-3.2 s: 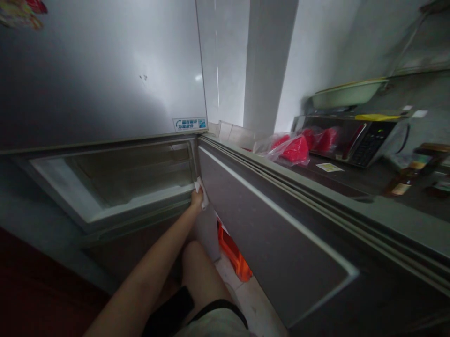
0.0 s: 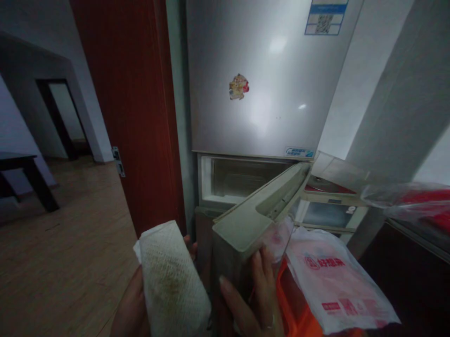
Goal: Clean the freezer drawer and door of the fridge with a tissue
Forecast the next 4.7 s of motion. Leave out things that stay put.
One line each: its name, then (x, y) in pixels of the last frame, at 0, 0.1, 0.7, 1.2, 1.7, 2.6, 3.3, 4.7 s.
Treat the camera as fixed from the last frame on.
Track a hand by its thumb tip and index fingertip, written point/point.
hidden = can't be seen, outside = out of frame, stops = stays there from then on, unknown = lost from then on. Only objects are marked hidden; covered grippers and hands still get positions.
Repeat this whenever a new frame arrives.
white paper tissue: hidden hidden hidden (220, 247) (241, 249) (296, 207) (262, 194) (286, 194)
silver freezer door: (259, 239) (258, 238) (257, 227) (255, 221) (255, 221) (242, 221) (243, 223) (242, 225)
right hand: (225, 290)/(216, 281) (217, 291)/(205, 279) unknown

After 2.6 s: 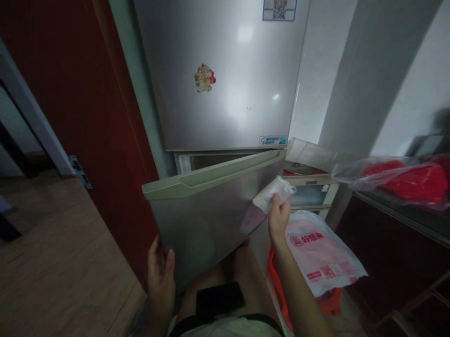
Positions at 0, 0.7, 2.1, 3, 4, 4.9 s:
white paper tissue: (273, 194) (238, 185) (262, 183) (194, 229) (185, 268) (185, 225)
left hand: (171, 244)/(160, 234) (168, 251)/(162, 242) (162, 260)/(162, 248) (160, 258)/(163, 248) (156, 262)/(163, 248) (163, 250)/(161, 239)
right hand: (277, 195)/(272, 195) (232, 191)/(226, 194) (258, 182)/(252, 184) (193, 232)/(197, 235) (186, 278)/(191, 273) (188, 222)/(194, 228)

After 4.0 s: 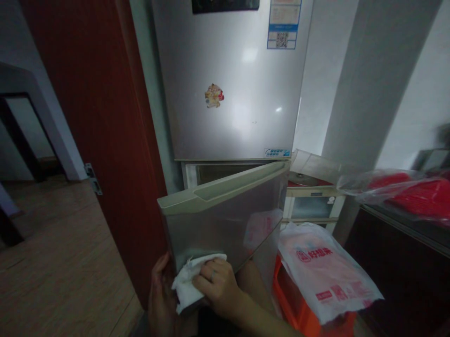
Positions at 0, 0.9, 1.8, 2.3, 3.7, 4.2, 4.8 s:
white paper tissue: (191, 279) (193, 234) (298, 178) (286, 173) (274, 176) (289, 163) (287, 204)
silver freezer door: (226, 227) (222, 228) (221, 224) (223, 225) (220, 227) (219, 228) (215, 228)
left hand: (163, 271)/(169, 257) (170, 260)/(166, 248) (172, 246)/(164, 238) (173, 247)/(165, 240) (175, 251)/(166, 242) (175, 255)/(166, 245) (175, 257)/(164, 247)
right hand: (193, 290)/(197, 285) (196, 232)/(201, 237) (304, 168)/(298, 172) (287, 164)/(284, 170) (272, 181)/(269, 182) (292, 155)/(289, 160) (284, 202)/(286, 204)

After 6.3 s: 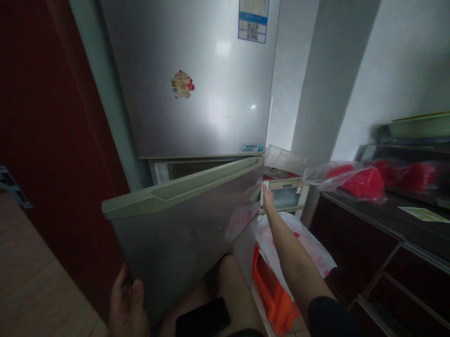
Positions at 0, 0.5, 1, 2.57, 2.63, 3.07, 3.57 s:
white paper tissue: (264, 192) (261, 187) (260, 191) (262, 177) (262, 179) (258, 213) hidden
right hand: (262, 185)/(260, 187) (260, 180)/(258, 182) (259, 180)/(258, 182) (264, 159)/(263, 164) (262, 166)/(262, 170) (257, 203)/(258, 205) unknown

